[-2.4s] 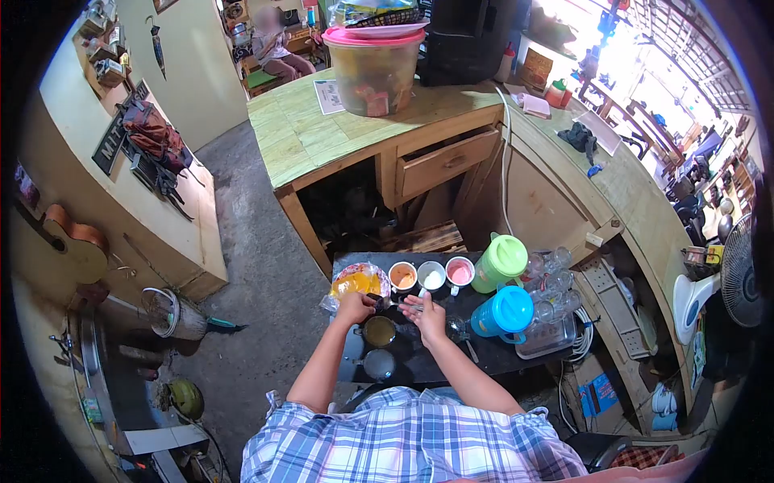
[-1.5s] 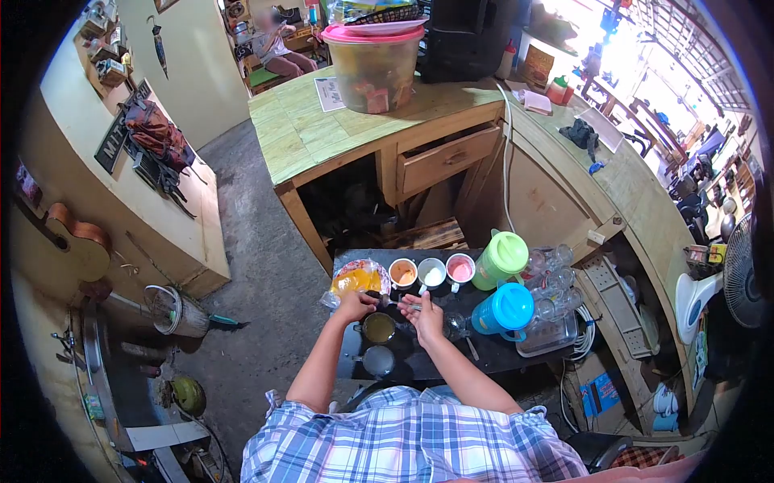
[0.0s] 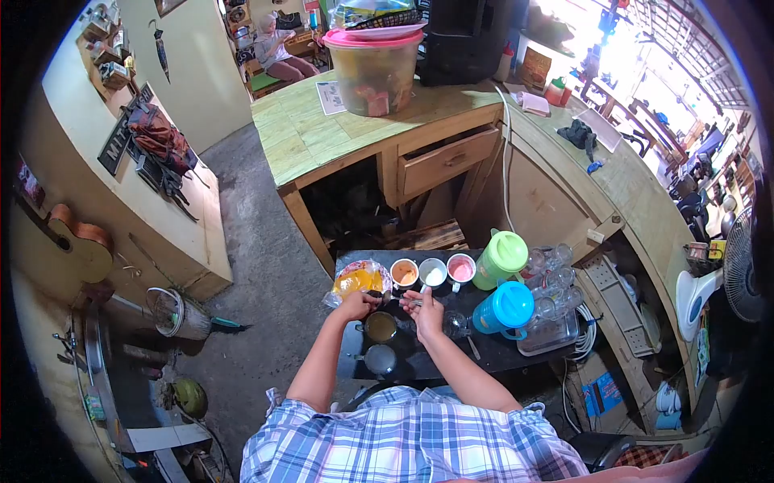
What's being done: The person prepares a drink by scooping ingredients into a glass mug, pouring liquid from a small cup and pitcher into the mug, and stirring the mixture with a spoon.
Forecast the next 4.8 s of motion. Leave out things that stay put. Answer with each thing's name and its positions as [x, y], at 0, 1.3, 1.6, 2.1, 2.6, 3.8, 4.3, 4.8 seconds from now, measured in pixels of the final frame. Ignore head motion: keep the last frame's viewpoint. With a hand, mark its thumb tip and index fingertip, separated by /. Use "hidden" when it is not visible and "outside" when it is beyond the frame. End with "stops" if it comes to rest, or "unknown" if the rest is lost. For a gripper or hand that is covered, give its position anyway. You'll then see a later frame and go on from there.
clear glass jar mug with handle: [455, 324] [451, 327] [456, 326] [475, 328] [491, 343] [501, 339] [500, 347] [489, 336]
metal spoon: [403, 299] [479, 337] [475, 343] [500, 343] [508, 350] [547, 378] [513, 412] [513, 399]
left hand: [370, 307]/[380, 303] [456, 345]/[437, 308] [459, 340]/[443, 311] [475, 344]/[469, 307] [490, 369]/[490, 310] [499, 341]/[497, 310] [504, 338]/[473, 335] [499, 335]/[464, 305]
right hand: [429, 286]/[407, 292] [515, 340]/[496, 351] [487, 345]/[479, 349] [507, 362]/[507, 353] [509, 364]/[508, 358] [540, 389]/[554, 378] [509, 438]/[519, 416] [526, 425]/[527, 407]

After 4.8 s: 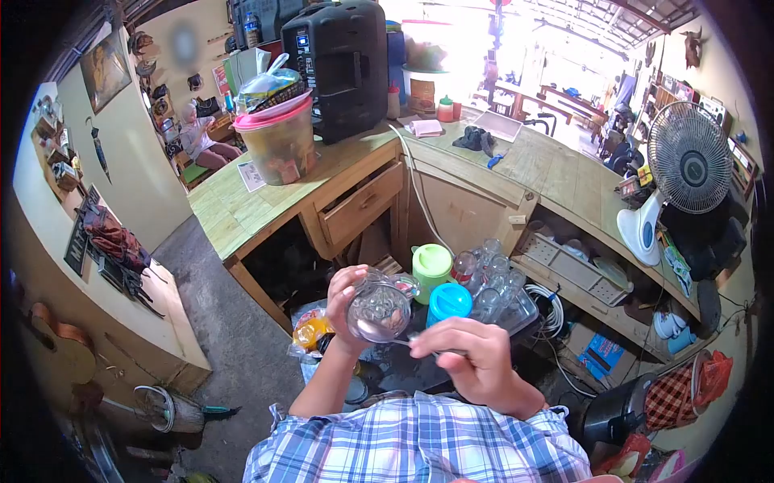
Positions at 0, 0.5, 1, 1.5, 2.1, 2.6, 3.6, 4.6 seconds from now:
clear glass jar mug with handle: [381, 308] [402, 303] [408, 307] [390, 334] [388, 333] [402, 331] [415, 338] [417, 321]
metal spoon: [402, 342] [431, 315] [424, 304] [408, 308] [398, 299] [433, 281] [449, 289] [430, 316]
left hand: [404, 313]/[353, 290] [417, 322]/[392, 276] [424, 338]/[417, 278] [358, 319]/[421, 327] [356, 295]/[411, 327] [374, 292]/[454, 308] [424, 329]/[435, 303] [431, 336]/[415, 289]
right hand: [425, 362]/[422, 349] [441, 330]/[448, 326] [427, 308]/[442, 301] [406, 309]/[408, 299] [388, 276]/[395, 285] [416, 224]/[428, 262] [448, 222]/[451, 270] [430, 334]/[447, 339]

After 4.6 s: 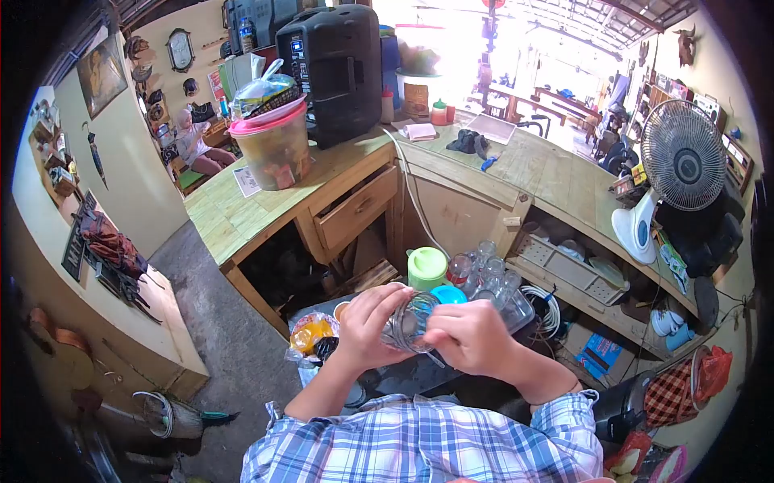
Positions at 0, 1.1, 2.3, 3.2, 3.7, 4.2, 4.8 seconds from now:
clear glass jar mug with handle: [411, 322] [425, 338] [438, 356] [481, 331] [533, 293] [554, 279] [529, 282]
metal spoon: [423, 316] [438, 332] [456, 345] [515, 321] [567, 277] [587, 269] [564, 273]
left hand: [425, 337]/[409, 290] [436, 366]/[429, 309] [440, 388]/[447, 326] [484, 360]/[489, 302] [538, 321]/[539, 267] [559, 303]/[555, 252] [531, 306]/[532, 256]
right hand: [423, 334]/[441, 339] [438, 336]/[451, 337] [474, 347]/[471, 334] [520, 327]/[520, 301] [576, 285]/[576, 271] [597, 267]/[597, 265] [576, 270]/[575, 272]

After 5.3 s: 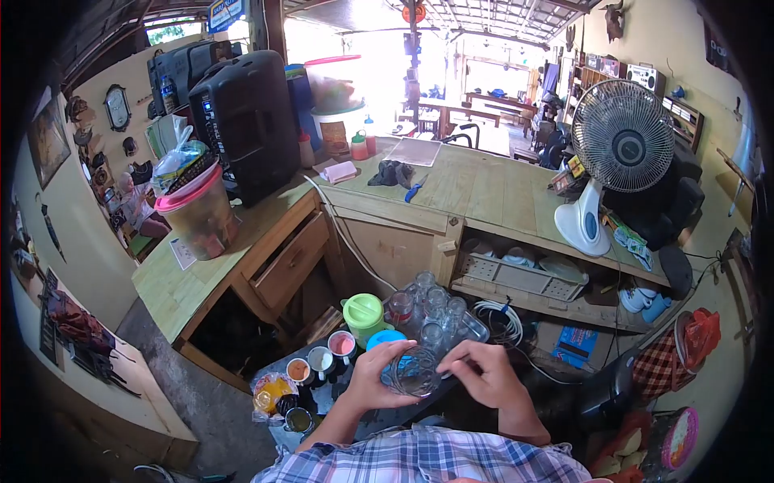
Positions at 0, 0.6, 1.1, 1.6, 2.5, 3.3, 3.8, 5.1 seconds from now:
clear glass jar mug with handle: [411, 371] [405, 379] [406, 378] [403, 381] [399, 379] [387, 369] [382, 371] [345, 392]
metal spoon: [435, 374] [426, 384] [420, 380] [421, 384] [414, 384] [416, 379] [403, 364] [354, 380]
left hand: [420, 393]/[412, 342] [413, 398]/[401, 355] [414, 397]/[401, 355] [413, 398]/[399, 357] [410, 397]/[394, 355] [399, 383]/[378, 344] [395, 392]/[371, 344] [344, 423]/[352, 371]
right hand: [448, 367]/[448, 367] [450, 366]/[440, 377] [439, 363]/[429, 376] [450, 362]/[433, 372] [429, 372]/[426, 385] [416, 383]/[423, 379] [423, 378]/[424, 374] [364, 356]/[364, 354]

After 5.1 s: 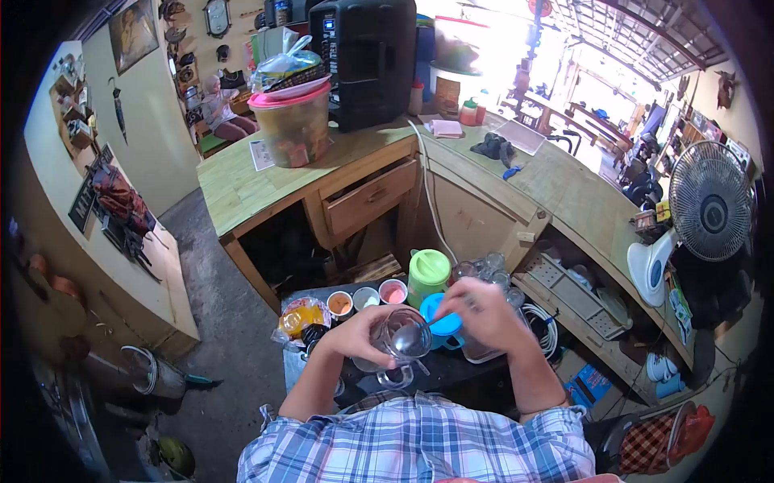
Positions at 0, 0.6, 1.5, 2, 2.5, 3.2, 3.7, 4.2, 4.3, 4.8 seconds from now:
clear glass jar mug with handle: [399, 339] [386, 324] [387, 341] [387, 337] [379, 340] stops
metal spoon: [424, 327] [412, 322] [403, 327] [409, 323] [431, 323] [424, 324] [442, 322] [444, 319] [445, 317] [435, 292]
white cup with pink contents: [392, 292] [392, 292] [392, 292] [392, 292] [392, 292] [392, 292] [394, 289] [387, 273] [385, 270] [397, 283]
left hand: [392, 370]/[419, 318] [393, 341]/[384, 298] [398, 359]/[385, 318] [401, 358]/[389, 320] [394, 349]/[367, 329] [394, 308]/[375, 281] [401, 305]/[387, 278] [398, 285]/[379, 258] [397, 283]/[377, 253] [414, 303]/[385, 254]
right hand: [447, 305]/[445, 304] [440, 294]/[421, 312] [417, 314]/[413, 319] [419, 312]/[415, 317] [463, 305]/[451, 314] [462, 309]/[452, 318] [477, 308]/[467, 317] [483, 308]/[472, 317] stops

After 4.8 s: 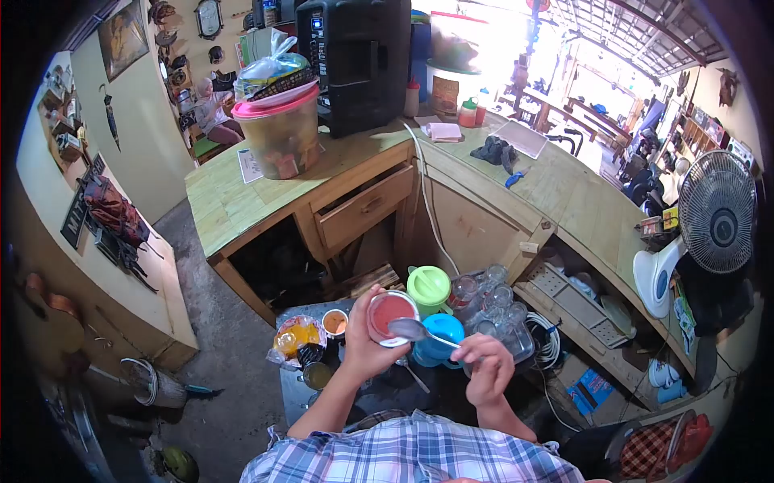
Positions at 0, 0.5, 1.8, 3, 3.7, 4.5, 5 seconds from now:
metal spoon: [433, 337] [416, 355] [411, 349] [385, 357] [390, 357] [390, 370] [451, 368]
white cup with pink contents: [392, 319] [404, 340] [349, 339] [371, 345] [373, 347] [345, 331] [396, 310]
left hand: [410, 339]/[378, 289] [418, 358]/[398, 317] [364, 352]/[340, 322] [383, 361]/[364, 325] [385, 365]/[367, 326] [358, 346]/[334, 308] [401, 328]/[388, 293]
right hand: [487, 355]/[469, 359] [432, 380]/[429, 375] [445, 351]/[433, 357] [401, 377]/[402, 376] [416, 355]/[408, 361] [402, 380]/[400, 377] [474, 375]/[464, 376]

